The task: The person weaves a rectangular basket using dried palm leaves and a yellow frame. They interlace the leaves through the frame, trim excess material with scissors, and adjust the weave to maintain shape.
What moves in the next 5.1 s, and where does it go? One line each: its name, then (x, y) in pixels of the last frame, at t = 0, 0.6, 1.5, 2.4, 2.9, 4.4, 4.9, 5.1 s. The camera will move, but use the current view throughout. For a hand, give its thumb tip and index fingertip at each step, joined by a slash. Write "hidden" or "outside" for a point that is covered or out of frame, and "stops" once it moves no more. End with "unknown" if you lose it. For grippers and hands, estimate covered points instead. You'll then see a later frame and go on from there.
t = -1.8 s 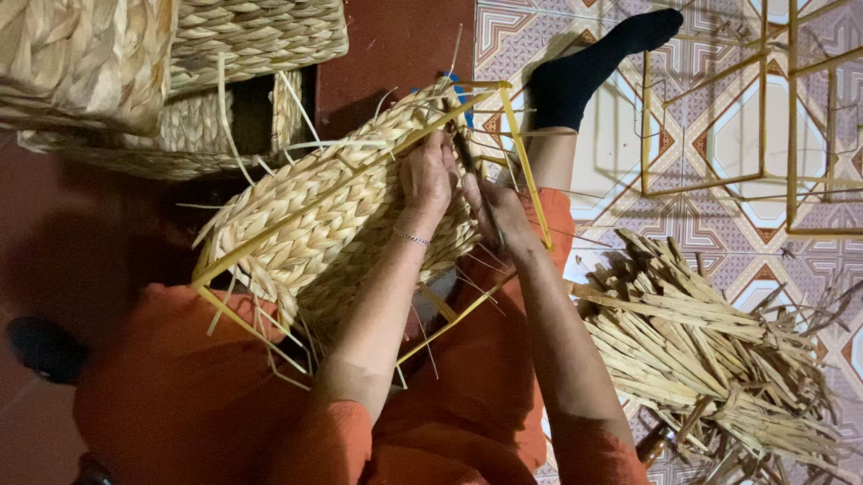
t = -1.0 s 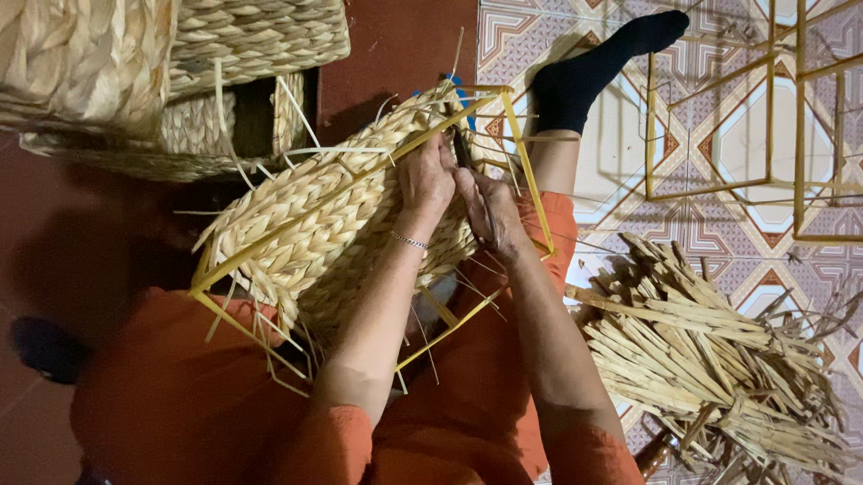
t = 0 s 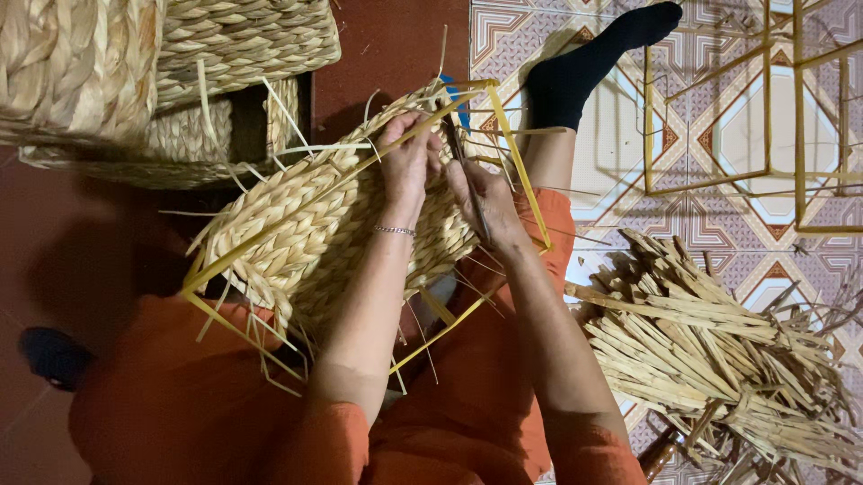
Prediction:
partly woven basket with yellow frame: (353, 226) (353, 224) (353, 225) (351, 223) (350, 224) (341, 218) (325, 220) (330, 230)
black metal scissors: (465, 175) (462, 169) (462, 168) (456, 165) (441, 175) (459, 171) (489, 305) (486, 295)
left hand: (430, 115)/(432, 116) (426, 127)/(428, 130) (428, 130)/(428, 132) (425, 122)/(425, 139) (419, 135)/(424, 133) (414, 118)/(412, 113) (436, 130)/(431, 140) unknown
right hand: (453, 167)/(456, 187) (441, 155)/(439, 151) (442, 149)/(436, 158) (438, 162)/(436, 152) (416, 172)/(458, 156) (442, 193)/(467, 194) (467, 297)/(479, 269) (462, 292)/(477, 265)

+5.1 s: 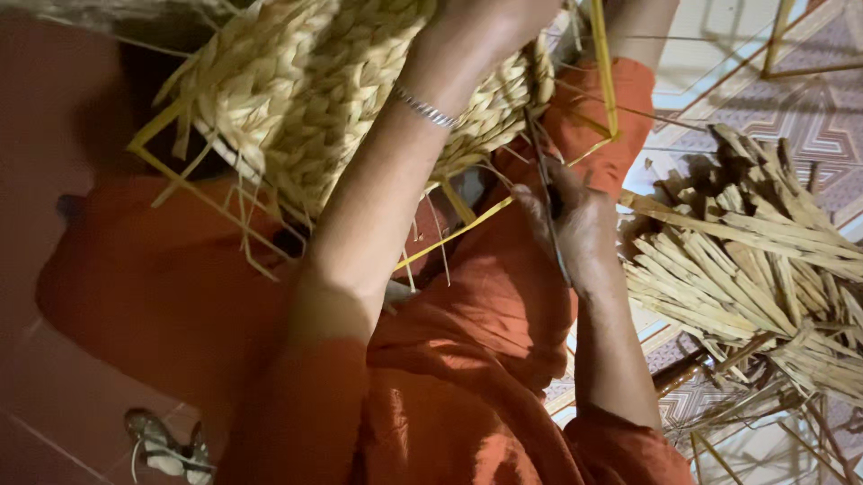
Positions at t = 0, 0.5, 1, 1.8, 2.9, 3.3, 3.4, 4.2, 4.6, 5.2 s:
partly woven basket with yellow frame: (372, 107) (398, 142) (386, 116) (392, 110) (407, 73) (412, 64) (413, 60) (422, 84) (431, 55) (446, 47)
black metal scissors: (547, 195) (547, 210) (532, 234) (480, 304) (520, 292) (513, 273) (523, 276) (618, 293) (612, 291) (619, 303)
right hand: (520, 191)/(541, 159) (519, 206)/(544, 175) (510, 228)/(542, 173) (471, 316)/(478, 252) (495, 309)/(503, 248) (491, 288)/(496, 237) (503, 285)/(510, 236) (609, 299)/(641, 283) (611, 292)/(641, 275) (451, 127)/(446, 88)

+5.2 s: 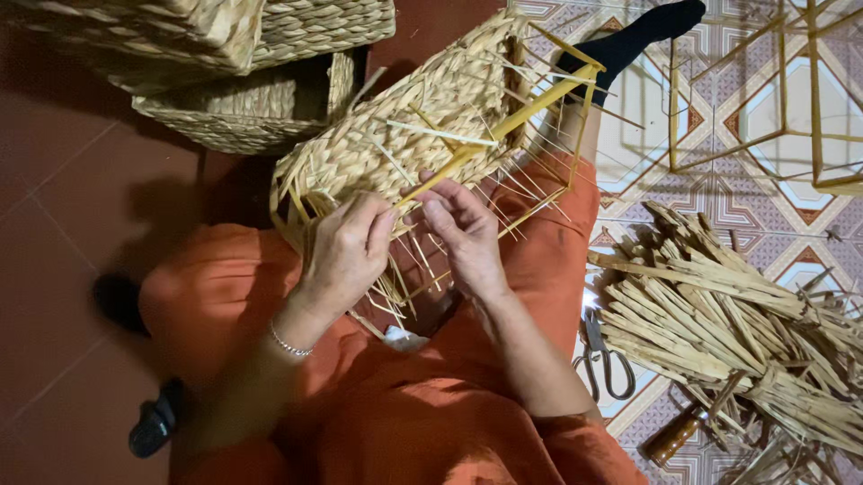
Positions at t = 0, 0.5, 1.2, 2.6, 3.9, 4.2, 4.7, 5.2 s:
partly woven basket with yellow frame: (425, 155) (416, 152) (418, 153) (426, 163) (419, 161) (420, 155) (414, 149) (395, 159)
left hand: (390, 212)/(386, 214) (397, 215)/(396, 199) (413, 258)/(402, 219) (464, 153)/(465, 160) (459, 152)/(453, 173) (462, 147)/(457, 167) (457, 149)/(459, 146) (443, 141)/(447, 150)
right hand: (432, 207)/(426, 182) (426, 198)/(432, 202) (468, 152)/(467, 154) (551, 89)/(548, 82) (551, 88)/(543, 89) (566, 89)/(560, 96) (581, 70)/(585, 81) (561, 128)/(560, 120)

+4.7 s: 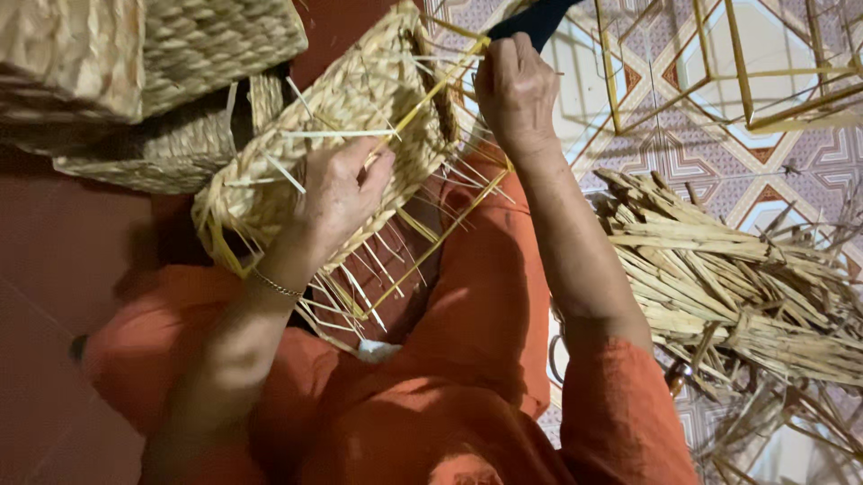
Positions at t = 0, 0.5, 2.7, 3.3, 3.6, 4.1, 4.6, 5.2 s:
partly woven basket with yellow frame: (344, 159) (331, 172) (414, 144) (422, 167) (405, 167) (386, 183) (390, 179) (386, 175)
left hand: (384, 151)/(386, 148) (369, 146)/(376, 154) (319, 58)/(306, 72) (394, 207)/(399, 199) (391, 192)/(392, 194) (387, 179)/(392, 180) (411, 165)/(409, 167) (382, 157)/(386, 168)
right hand: (492, 52)/(497, 61) (490, 110)/(489, 103) (576, 104)/(570, 121) (552, 85)/(544, 90) (532, 123)/(529, 98) (504, 157)/(518, 156) (485, 144)/(487, 124) (476, 139)/(481, 129)

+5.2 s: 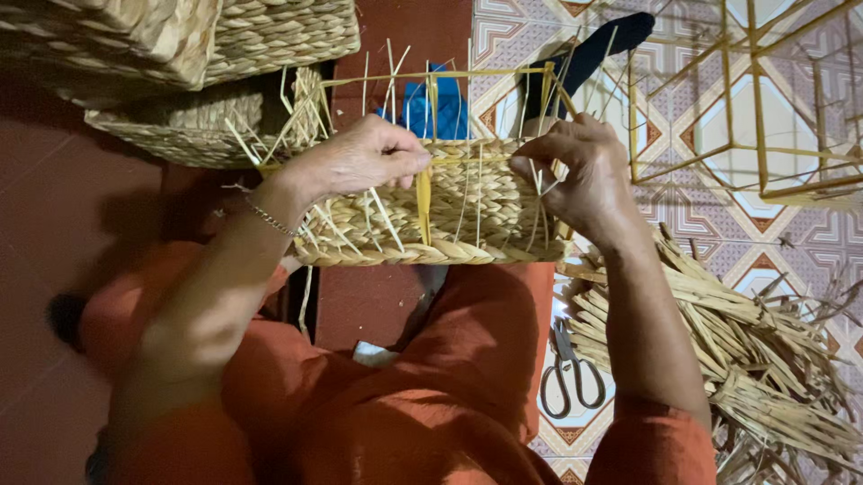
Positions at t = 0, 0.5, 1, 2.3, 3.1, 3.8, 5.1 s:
partly woven basket with yellow frame: (425, 182) (430, 182) (429, 175) (425, 160) (423, 162) (428, 157) (512, 137)
left hand: (425, 164)/(424, 175) (438, 147)/(438, 153) (308, 44)/(320, 39) (426, 127)/(447, 120) (431, 116)/(442, 125) (440, 163)/(425, 107) (425, 143)/(435, 134)
right hand: (518, 161)/(524, 153) (513, 138)/(526, 133) (518, 118)/(530, 117) (519, 95)/(532, 80) (516, 80)/(524, 62) (528, 72)/(533, 60) (586, 235)/(605, 191)

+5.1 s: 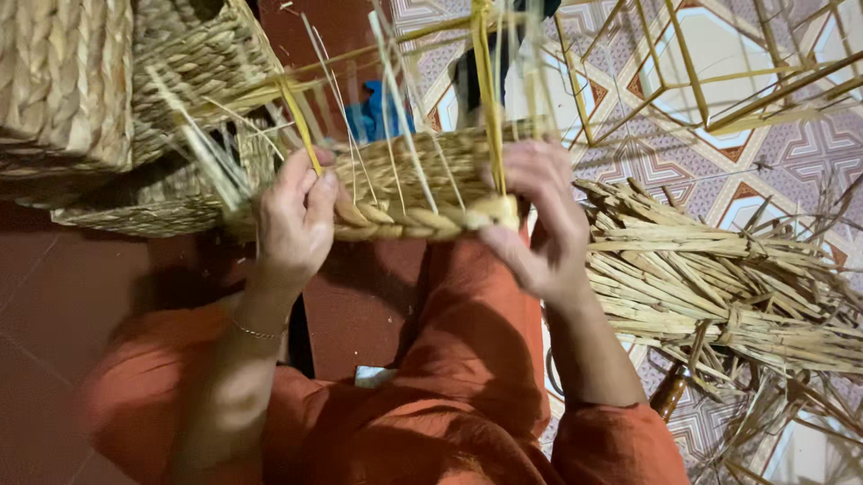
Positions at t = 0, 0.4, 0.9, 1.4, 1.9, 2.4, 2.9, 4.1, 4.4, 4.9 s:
partly woven basket with yellow frame: (398, 148) (478, 161) (407, 169) (415, 182) (406, 179) (400, 176) (390, 180) (372, 170) (376, 164) (364, 151)
black metal scissors: (553, 370) (553, 370) (553, 370) (553, 370) (553, 370) (553, 370) (553, 370) (553, 370) (553, 370) (560, 330)
left hand: (324, 173)/(333, 161) (352, 181)/(355, 151) (275, 231)/(258, 201) (282, 166)/(296, 168) (240, 144)/(263, 161) (244, 135)/(253, 168) (244, 141)/(252, 174) (206, 144)/(225, 168) (191, 125)/(217, 148) (193, 97)/(219, 123)
right hand: (487, 230)/(495, 182) (398, 261)/(414, 232) (296, 277)/(310, 239) (305, 283)/(317, 249) (294, 304)/(302, 258) (538, 213)/(533, 187) (520, 238)/(504, 201) (510, 228)/(506, 229) (530, 222)/(521, 223) (567, 343)/(582, 333)

